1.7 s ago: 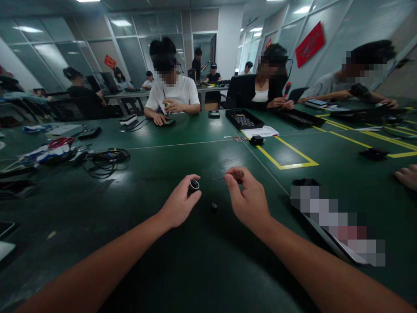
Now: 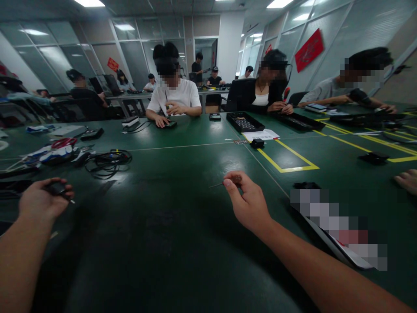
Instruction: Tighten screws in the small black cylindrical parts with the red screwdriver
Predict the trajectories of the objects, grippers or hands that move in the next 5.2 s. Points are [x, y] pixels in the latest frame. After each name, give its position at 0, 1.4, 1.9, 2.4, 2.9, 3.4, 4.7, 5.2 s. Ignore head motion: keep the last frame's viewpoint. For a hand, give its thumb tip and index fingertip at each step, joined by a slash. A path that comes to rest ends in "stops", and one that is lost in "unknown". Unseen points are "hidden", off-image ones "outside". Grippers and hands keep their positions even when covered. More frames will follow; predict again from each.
black cylindrical part with silver rim: [57, 189] hidden hidden [50, 188] [122, 173] [206, 186] stops
right hand: [225, 180]/[222, 180] [223, 182]/[220, 184] [222, 182]/[219, 184] [222, 183]/[219, 184] [222, 182]/[220, 184] [220, 184]/[225, 193] [225, 180]/[222, 179] [224, 183]/[221, 186]

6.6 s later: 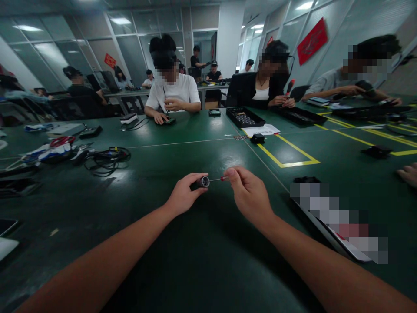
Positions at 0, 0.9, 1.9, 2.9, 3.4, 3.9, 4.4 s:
right hand: [226, 170]/[222, 178] [236, 164]/[232, 169] [224, 175]/[221, 176] [229, 170]/[227, 172] [219, 185]/[215, 183] [231, 166]/[226, 174] [231, 167]/[226, 174]

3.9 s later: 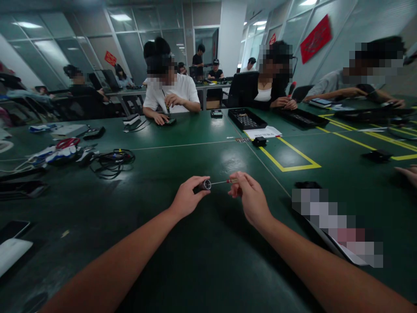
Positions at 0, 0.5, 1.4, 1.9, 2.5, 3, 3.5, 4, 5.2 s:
red screwdriver: [228, 182] [228, 183] [231, 179] [229, 180] [229, 178] [226, 181] [229, 180] [231, 177] [232, 174]
black cylindrical part with silver rim: [205, 185] [204, 184] [205, 182] [204, 184] [204, 184] [204, 184] [204, 184] [203, 182] [195, 182]
left hand: [207, 190]/[211, 177] [207, 190]/[211, 177] [207, 187]/[210, 174] [207, 189]/[210, 176] [206, 189]/[210, 175] [206, 189]/[210, 176] [206, 190]/[210, 176] [206, 188]/[209, 176] [205, 186]/[202, 187]
right hand: [235, 171]/[229, 178] [235, 172]/[229, 178] [240, 168]/[236, 177] [236, 171]/[233, 177] [234, 175]/[232, 177] [230, 177]/[229, 180] [232, 175]/[232, 179] [235, 174]/[233, 176] [236, 172]/[237, 170]

